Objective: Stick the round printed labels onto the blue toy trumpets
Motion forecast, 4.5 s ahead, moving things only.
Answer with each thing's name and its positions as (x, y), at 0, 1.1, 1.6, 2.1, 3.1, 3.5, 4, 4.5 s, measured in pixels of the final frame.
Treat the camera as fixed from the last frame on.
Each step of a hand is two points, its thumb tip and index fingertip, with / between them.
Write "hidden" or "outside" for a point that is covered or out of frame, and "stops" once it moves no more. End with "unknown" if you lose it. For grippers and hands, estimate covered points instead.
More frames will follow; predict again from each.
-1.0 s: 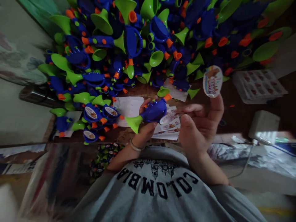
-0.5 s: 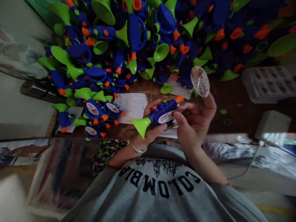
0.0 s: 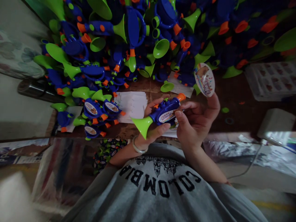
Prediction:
oval printed label: (205, 80) (211, 72) (189, 70) (180, 87) (165, 117) (165, 117) (165, 117) (163, 114)
right hand: (173, 113)/(214, 93) (173, 108)/(212, 87) (175, 109)/(207, 79) unknown

